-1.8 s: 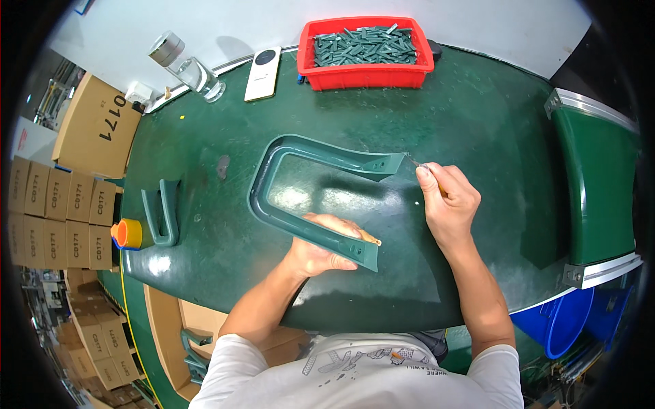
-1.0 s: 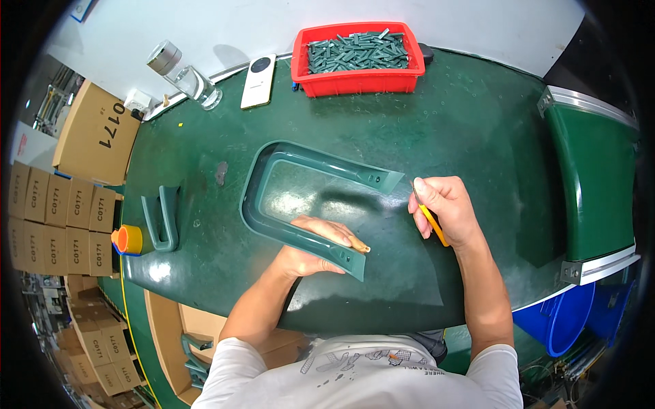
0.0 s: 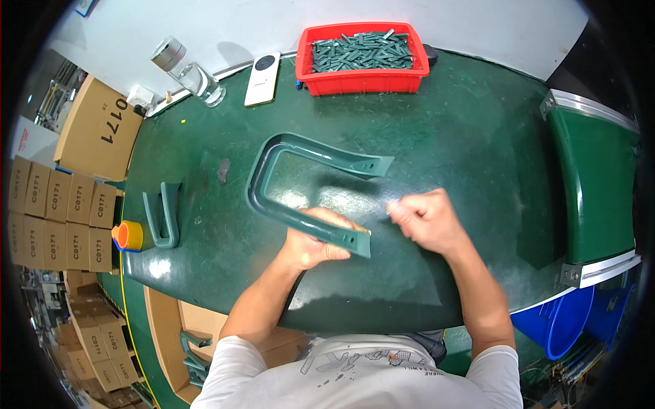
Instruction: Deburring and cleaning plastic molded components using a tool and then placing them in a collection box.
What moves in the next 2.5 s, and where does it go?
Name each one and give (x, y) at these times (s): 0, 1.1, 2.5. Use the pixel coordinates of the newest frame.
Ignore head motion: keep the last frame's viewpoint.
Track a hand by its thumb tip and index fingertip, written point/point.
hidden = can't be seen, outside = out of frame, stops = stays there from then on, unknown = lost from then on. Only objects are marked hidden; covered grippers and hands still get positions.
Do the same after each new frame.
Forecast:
green U-shaped plastic handle: (262, 179) (272, 160) (285, 182)
yellow utility knife: (397, 210) (443, 201) (338, 225)
left hand: (347, 259)/(346, 229) (274, 223)/(297, 198) (283, 199)/(298, 222)
right hand: (398, 196)/(407, 219) (442, 155)/(431, 174) (356, 238)/(351, 224)

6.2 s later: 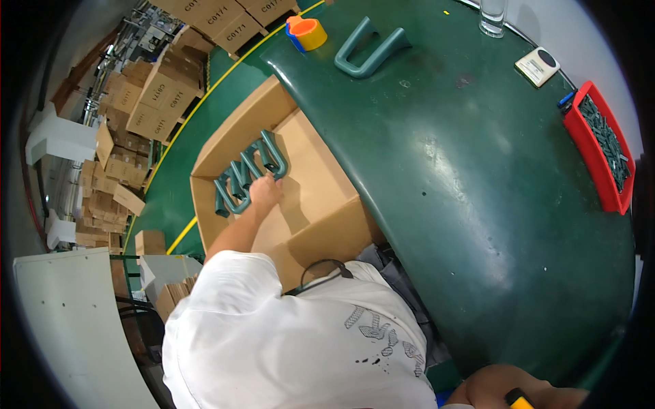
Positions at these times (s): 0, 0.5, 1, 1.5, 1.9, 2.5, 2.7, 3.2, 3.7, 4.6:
yellow utility knife: hidden hidden outside hidden (576, 375) (548, 257) stops
silver bottle lid: outside outside outside outside outside outside outside outside outside (527, 102)
left hand: (280, 180)/(271, 179) (291, 164)/(289, 163) (488, 295)/(496, 298) (557, 391)/(567, 389) (595, 290)/(597, 299) (479, 255)/(488, 260) (487, 256)/(490, 256) (498, 269)/(497, 269) (505, 270)/(502, 270) (505, 272)/(502, 271)

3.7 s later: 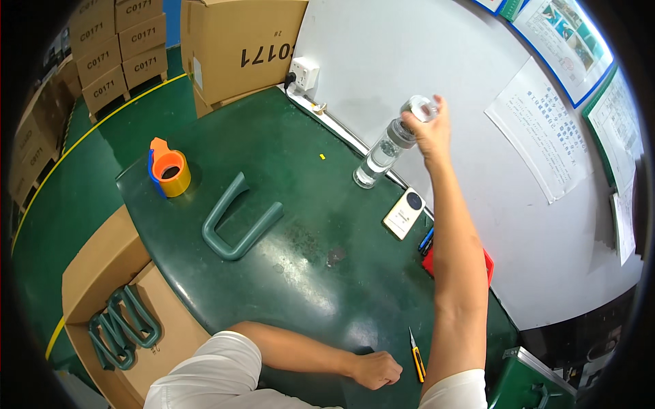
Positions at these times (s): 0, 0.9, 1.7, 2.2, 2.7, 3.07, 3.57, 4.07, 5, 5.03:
clear glass water bottle: (383, 155) (382, 155) (353, 300) (402, 331) (488, 331) (518, 331) (524, 333) (390, 338) stops
silver bottle lid: (420, 110) (388, 254) stops
left hand: (387, 380)/(385, 381) (387, 380)/(384, 381) (382, 379)/(381, 379) (375, 372)/(374, 372) (376, 365)/(374, 365) (377, 361)/(375, 361) (378, 361)/(376, 362) (381, 375)/(378, 376) unknown
right hand: (404, 116)/(433, 98) (385, 157)/(419, 137) (334, 329)/(373, 242) (410, 349)/(477, 354) (451, 369)/(552, 376) (473, 371)/(570, 379) (482, 369)/(573, 382) (372, 351)/(417, 263) (397, 347)/(451, 325) (401, 349)/(459, 329)

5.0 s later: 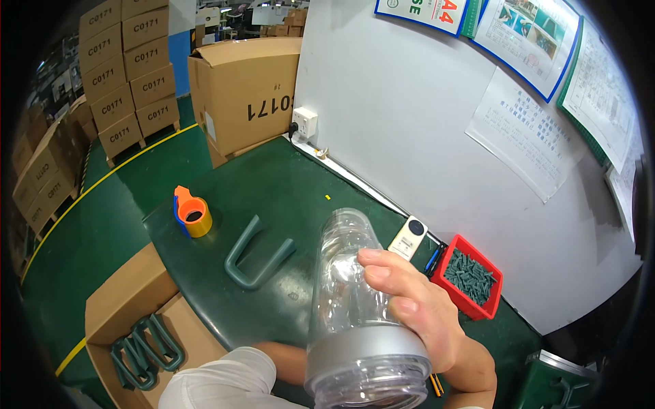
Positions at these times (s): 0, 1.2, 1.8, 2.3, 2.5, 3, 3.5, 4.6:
clear glass water bottle: (358, 317) (417, 287) (437, 287) (358, 309) (361, 280) (383, 193) (379, 189) (379, 189)
silver bottle lid: hidden hidden hidden hidden hidden (395, 277) (395, 277) (435, 187)
right hand: (373, 329)/(394, 296) (381, 317)/(491, 335) (390, 311)/(522, 341) (357, 335)/(384, 279) (329, 306)/(354, 231) (377, 182)/(395, 173) (377, 205)/(407, 186) (436, 176)/(440, 173)

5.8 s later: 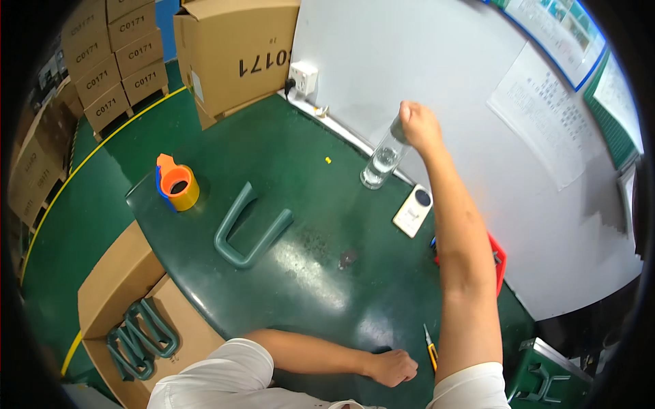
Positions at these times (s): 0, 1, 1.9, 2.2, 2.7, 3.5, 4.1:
yellow utility knife: (432, 352) (432, 352) (432, 352) (432, 352) (432, 352) (432, 352) (440, 338)
green U-shaped plastic handle: (537, 383) (537, 383) (537, 383) (537, 383) (537, 383) (515, 358) (518, 346)
left hand: (402, 377)/(400, 377) (402, 377)/(399, 379) (401, 379)/(399, 379) (393, 372)/(396, 374) (389, 364)/(390, 370) (450, 328)/(448, 308) (460, 286)/(457, 279)
right hand: (400, 104)/(402, 113) (392, 119)/(396, 113) (396, 75)/(395, 72) (411, 204)/(414, 213) (511, 375)/(526, 385) (465, 356)/(491, 341) (439, 344)/(442, 337)

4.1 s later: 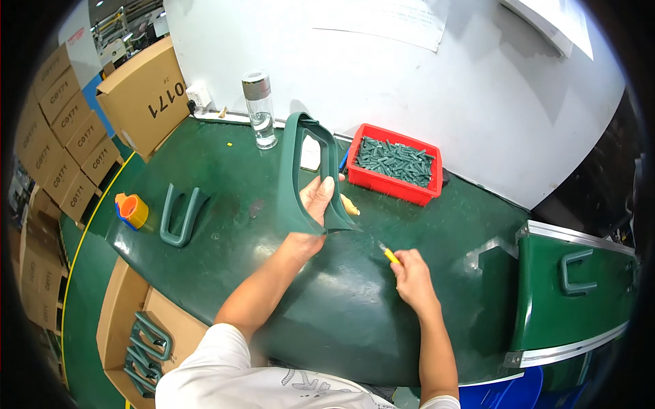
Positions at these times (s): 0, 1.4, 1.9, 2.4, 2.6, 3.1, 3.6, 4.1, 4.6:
yellow utility knife: (392, 257) (430, 255) (420, 256) (421, 254) (424, 250) (424, 238) (395, 273) (428, 242) (381, 259)
green U-shaped plastic handle: (310, 169) (377, 216) (377, 208) (378, 201) (391, 207) (426, 239) (359, 190) (356, 223) (342, 239)
left hand: (329, 177)/(343, 178) (347, 239)/(359, 243) (346, 220)/(352, 233) (371, 238)/(370, 232) (381, 248)/(375, 240) (392, 281)/(381, 269) (356, 225)/(341, 226) (334, 205)/(333, 222) (356, 218)/(363, 194)
right hand: (395, 264)/(396, 255) (404, 237)/(416, 212) (391, 243)/(406, 212) (393, 241)/(394, 225) (398, 235)/(396, 231) (410, 229)/(407, 246) (382, 254)/(375, 263) (409, 226)/(406, 211) (357, 256)/(340, 252)

